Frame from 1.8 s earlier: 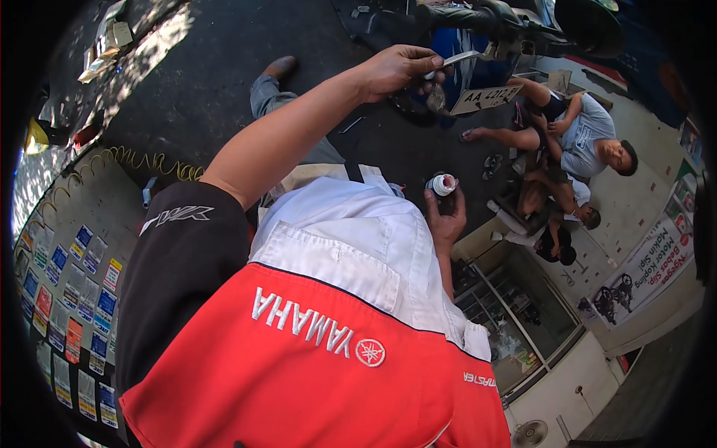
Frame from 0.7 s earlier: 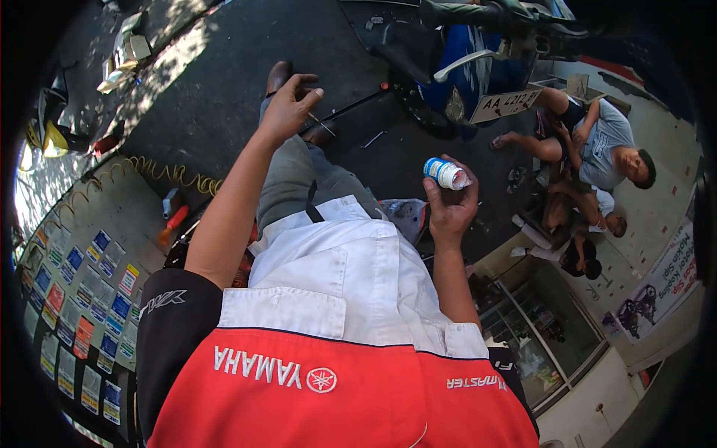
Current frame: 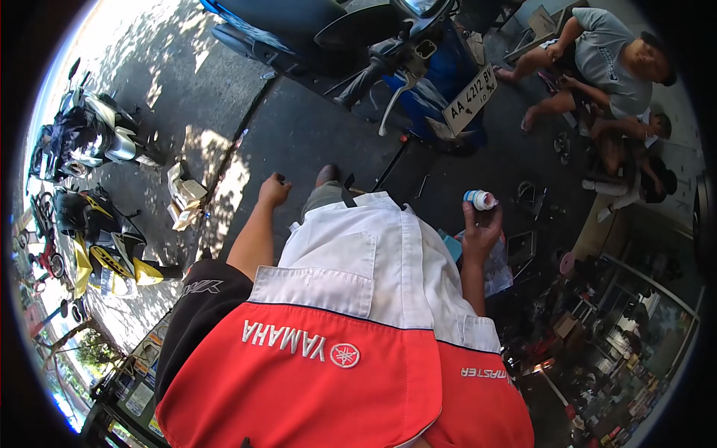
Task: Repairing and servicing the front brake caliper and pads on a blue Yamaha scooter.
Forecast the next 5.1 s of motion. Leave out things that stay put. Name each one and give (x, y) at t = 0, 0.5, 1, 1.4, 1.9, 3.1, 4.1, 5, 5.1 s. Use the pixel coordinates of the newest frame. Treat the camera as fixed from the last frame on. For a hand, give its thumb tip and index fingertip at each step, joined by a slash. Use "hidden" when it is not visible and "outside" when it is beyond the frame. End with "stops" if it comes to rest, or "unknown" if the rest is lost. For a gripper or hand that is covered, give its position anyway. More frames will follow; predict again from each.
small white brake fluid bottle: (479, 199) (458, 168) (448, 175) (445, 182) (438, 150) (376, 161) stops
silver offset ring wrench: (422, 186) (422, 186) (422, 186) (422, 186) (422, 186) (422, 186) (430, 182) (401, 154) (399, 148)
left hand: (291, 183)/(283, 178) (273, 152)/(269, 151) (262, 147)/(258, 147) (287, 129)/(282, 126) (272, 144)/(267, 142) (363, 194)/(369, 190) (375, 185)/(388, 178) stops
right hand: (466, 204)/(483, 196) (445, 175)/(465, 167) (437, 183)/(457, 178) (433, 190)/(452, 187) (426, 161)/(445, 155) (370, 166)/(374, 159) (428, 180)/(428, 181) (406, 146)/(404, 143) (403, 141)/(403, 141)

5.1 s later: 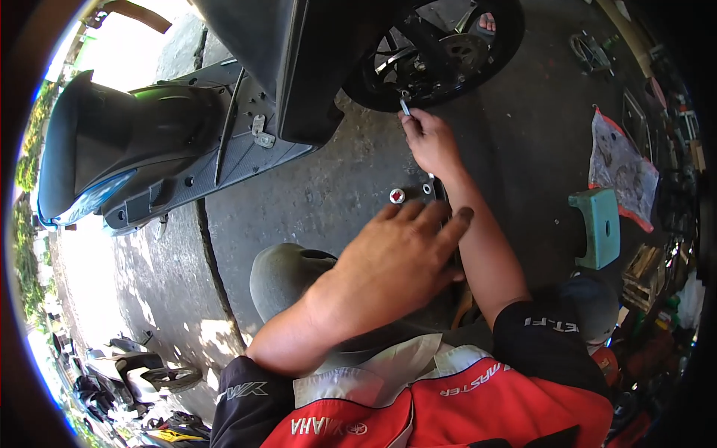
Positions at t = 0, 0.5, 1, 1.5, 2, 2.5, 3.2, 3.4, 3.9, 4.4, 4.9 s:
silver offset ring wrench: (413, 134) (428, 124) (400, 116) (414, 125) (395, 116) (419, 120) (409, 124) (399, 113) (405, 146) (411, 117) (402, 129)
left hand: (455, 272)/(465, 214) (443, 275)/(450, 215) (443, 268)/(448, 209) (445, 267)/(454, 210) (446, 265)/(454, 209) (447, 273)/(456, 216) (434, 250)/(441, 185) (160, 241)/(119, 159) unknown
right hand: (406, 116)/(406, 118) (411, 100)/(419, 103) (396, 114)/(401, 118) (415, 110)/(420, 118) (393, 116)/(395, 118) (417, 103)/(424, 110) (407, 110)/(407, 118) (396, 111)/(393, 117) (394, 114)/(390, 121) (396, 111)/(384, 120) (390, 121)/(382, 119)

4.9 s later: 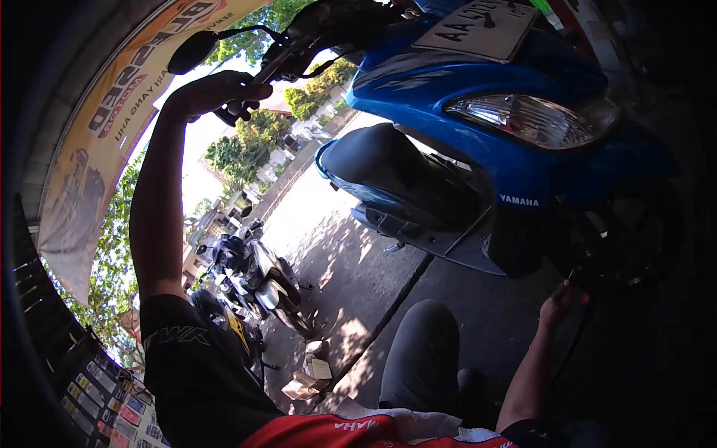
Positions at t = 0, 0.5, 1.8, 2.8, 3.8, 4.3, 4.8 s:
left hand: (262, 89)/(254, 97) (262, 96)/(253, 89) (255, 88)/(257, 90) (258, 92)/(254, 92) (272, 101)/(244, 99) (274, 102)/(245, 81) (287, 109)/(246, 97)

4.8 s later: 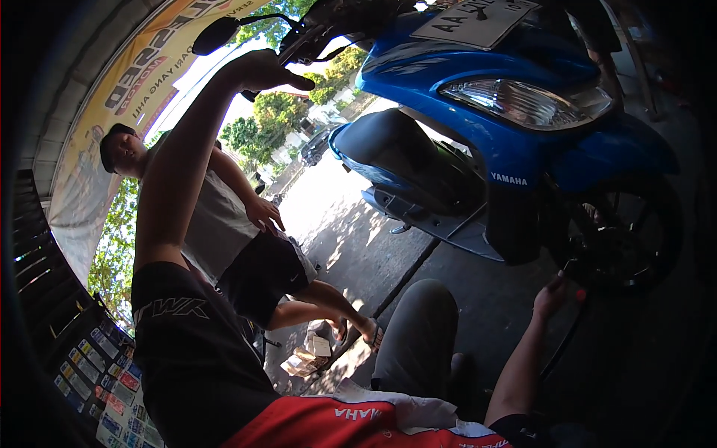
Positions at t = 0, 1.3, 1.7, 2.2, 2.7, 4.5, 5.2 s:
silver offset ring wrench: (557, 280) (553, 272) (552, 276) (546, 277) (546, 280) (577, 286) (492, 334)
silver front brake lever: (289, 56) (265, 60) (256, 72) hidden hidden hidden hidden
left hand: (306, 90)/(269, 77) (271, 74)/(254, 73) (263, 68)/(263, 67) (257, 78)/(266, 78) (275, 134)/(279, 144) (471, 221)/(469, 219) (494, 218)/(496, 212)
right hand: (559, 274)/(558, 272) (554, 269)/(550, 269) (556, 272)/(551, 275) (553, 269)/(550, 269) (553, 270)/(547, 272) (578, 273)/(569, 283) (496, 307)/(503, 305)

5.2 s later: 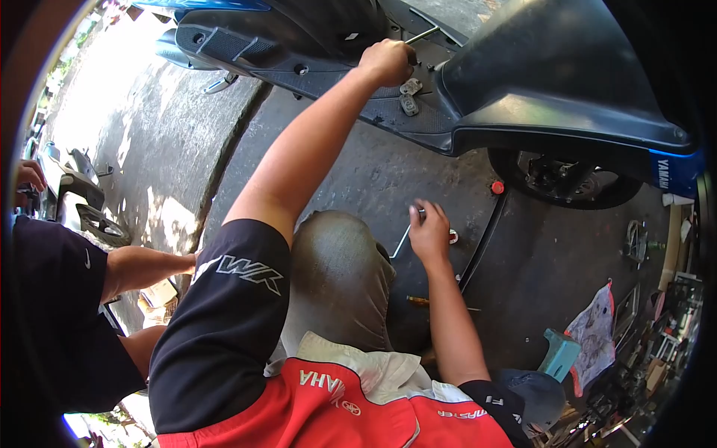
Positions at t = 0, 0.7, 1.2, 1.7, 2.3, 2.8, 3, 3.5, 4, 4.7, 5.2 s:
black rubber reservoir diaphragm: (409, 105) (413, 110) (531, 239) (609, 265) (663, 273) hidden hidden hidden hidden hidden hidden
metal brake reservoir cover: (411, 86) (415, 86) (425, 77) (510, 99) (540, 153) hidden hidden hidden hidden hidden hidden
left hand: (408, 75)/(408, 66) (401, 98)/(427, 85) (406, 92)/(425, 75) (433, 102)/(457, 74) (439, 147)/(472, 115) unknown
right hand: (414, 206)/(419, 201) (408, 118)/(418, 116) (522, 245)/(524, 234) (603, 261)/(592, 244) (650, 275)/(652, 258) unknown

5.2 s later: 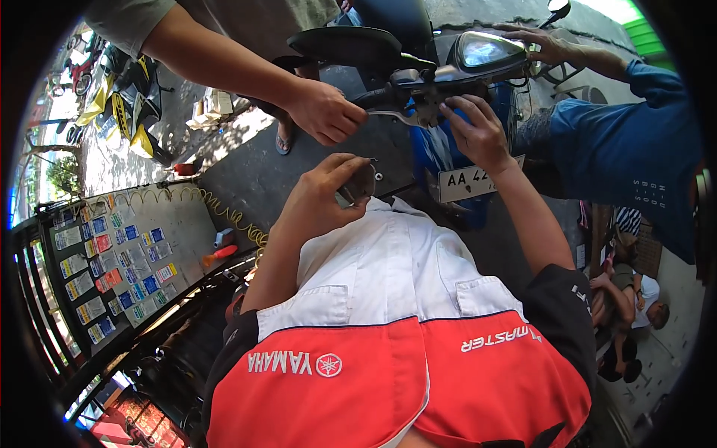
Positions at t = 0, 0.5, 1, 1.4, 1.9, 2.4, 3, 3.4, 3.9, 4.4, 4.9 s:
metal brake reservoir cover: (357, 185) (387, 170) (424, 146) (449, 103) (447, 100) (446, 102) (445, 101) (448, 100) (444, 100) (446, 98) (414, 113)
left hand: (362, 202)/(367, 162) (386, 187)/(394, 147) (419, 159)/(434, 122) (425, 121)/(419, 106) (437, 95)/(431, 92) (439, 98)/(435, 92) (434, 101)/(433, 92) (435, 105)/(434, 94) (434, 105)/(433, 94) (434, 106)/(437, 94) (340, 168)/(335, 146)
right hand: (455, 120)/(445, 107) (428, 155)/(427, 144) (436, 134)/(435, 136) (463, 102)/(461, 103) (459, 99)/(459, 99) (458, 98)/(458, 101) (457, 99)/(457, 100) (466, 102)/(468, 96) (456, 96)/(461, 97) (484, 132)/(483, 130) (415, 207)/(416, 202)

